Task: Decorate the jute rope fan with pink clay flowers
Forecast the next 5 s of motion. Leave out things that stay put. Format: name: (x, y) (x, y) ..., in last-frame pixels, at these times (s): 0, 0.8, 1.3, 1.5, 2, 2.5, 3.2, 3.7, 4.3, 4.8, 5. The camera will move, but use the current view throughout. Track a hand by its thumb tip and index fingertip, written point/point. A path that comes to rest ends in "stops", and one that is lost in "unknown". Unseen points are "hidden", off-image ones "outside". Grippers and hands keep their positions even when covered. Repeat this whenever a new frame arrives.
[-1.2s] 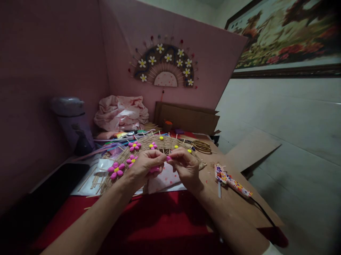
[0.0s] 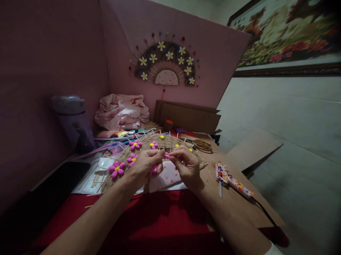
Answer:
lump of pink clay: (154, 169) (155, 171) (155, 171) (155, 170) (157, 171) (158, 162) (159, 160) (156, 160) (157, 166) stops
small pink clay petal: (167, 156) (169, 156) (169, 157) (168, 157) (168, 157) (164, 160) (164, 158) (172, 163) (166, 156) stops
left hand: (167, 150)/(162, 166) (170, 154)/(165, 164) (170, 153)/(165, 164) (170, 154)/(166, 164) (170, 152)/(165, 166) (167, 148)/(164, 153) (162, 147)/(162, 153) (164, 147)/(162, 153) (166, 148)/(165, 162) stops
right hand: (170, 157)/(168, 158) (168, 159)/(168, 156) (170, 158)/(169, 159) (169, 159)/(168, 158) (168, 158)/(170, 161) (167, 164)/(163, 162) (169, 160)/(163, 158) (173, 153)/(168, 157) (168, 158)/(167, 157) (169, 161)/(164, 151) (170, 159)/(167, 149)

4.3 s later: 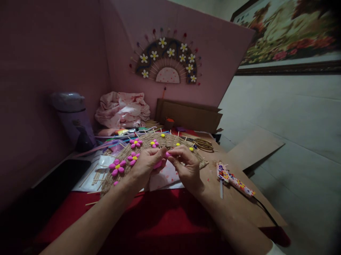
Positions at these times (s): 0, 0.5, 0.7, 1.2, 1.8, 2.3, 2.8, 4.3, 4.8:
left hand: (167, 146)/(166, 160) (170, 148)/(165, 158) (170, 149)/(166, 160) (171, 151)/(165, 160) (171, 152)/(166, 160) (172, 152)/(167, 159) (172, 153)/(167, 160) (172, 153)/(167, 162) (170, 150)/(166, 161)
right hand: (169, 156)/(168, 156) (170, 159)/(165, 150) (170, 158)/(167, 147) (171, 158)/(167, 150) (174, 156)/(171, 144) (171, 158)/(169, 149) (172, 155)/(170, 156) stops

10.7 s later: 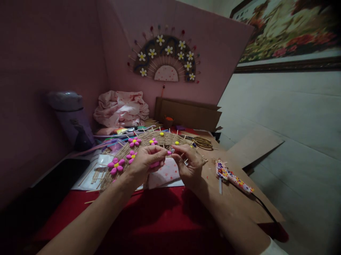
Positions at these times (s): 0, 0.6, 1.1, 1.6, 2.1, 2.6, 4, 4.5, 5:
small pink clay petal: (169, 153) hidden hidden hidden hidden (151, 139) hidden (150, 139) (150, 139)
left hand: (170, 150)/(166, 158) (148, 135)/(147, 135) (149, 136)/(149, 136) (148, 137)/(148, 136) (148, 137)/(149, 137) (146, 138)/(152, 138) (153, 142)/(153, 143) (147, 136)/(154, 131) (146, 129)/(140, 136)
right hand: (173, 155)/(172, 148) (168, 155)/(164, 155) (162, 160)/(160, 162) (162, 160)/(159, 161) (162, 160)/(159, 161) (162, 160)/(160, 161) (162, 160)/(161, 161) (162, 160)/(161, 162) (158, 158)/(157, 144)

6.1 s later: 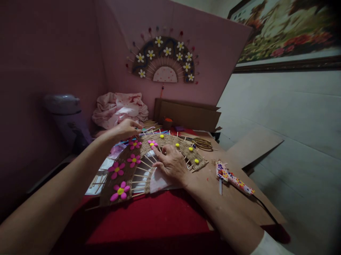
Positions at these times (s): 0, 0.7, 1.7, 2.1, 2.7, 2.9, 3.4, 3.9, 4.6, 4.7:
lump of pink clay: hidden hidden (162, 155) (158, 155) (157, 156) (157, 158) (156, 157) (154, 157) (155, 171) (155, 172)
small pink clay petal: hidden hidden hidden hidden hidden (167, 160) (166, 159) (176, 150) (168, 159) (168, 160)
right hand: (152, 166)/(152, 147) (156, 160)/(155, 151) (169, 158)/(165, 156) (169, 160)/(165, 159) (168, 161)/(164, 160) (166, 163)/(164, 159) (166, 163)/(163, 161) (178, 149)/(174, 147) (169, 160)/(168, 158) (169, 161)/(169, 159)

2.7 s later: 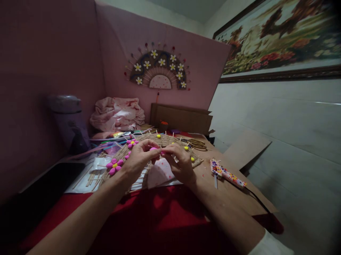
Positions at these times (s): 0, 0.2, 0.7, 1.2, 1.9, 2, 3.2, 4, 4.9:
lump of pink clay: (154, 150) (154, 151) (153, 151) (152, 149) (152, 162) (152, 163) (152, 163) (151, 161) (152, 157)
small pink clay petal: hidden (163, 154) (162, 153) (172, 144) (164, 152) (165, 152) (164, 151) (166, 150) (167, 151)
left hand: (164, 150)/(160, 149) (164, 153)/(161, 149) (163, 153)/(159, 149) (159, 143)/(159, 146) (165, 147)/(159, 160) (166, 148)/(159, 161) (166, 150)/(160, 159) (165, 147)/(160, 156) (163, 145)/(162, 153)
right hand: (165, 155)/(161, 154) (163, 156)/(161, 153) (163, 156)/(159, 155) (173, 143)/(170, 142) (166, 153)/(165, 150) (165, 153)/(165, 152) (164, 154)/(163, 151) (167, 151)/(166, 151) (168, 151)/(168, 152)

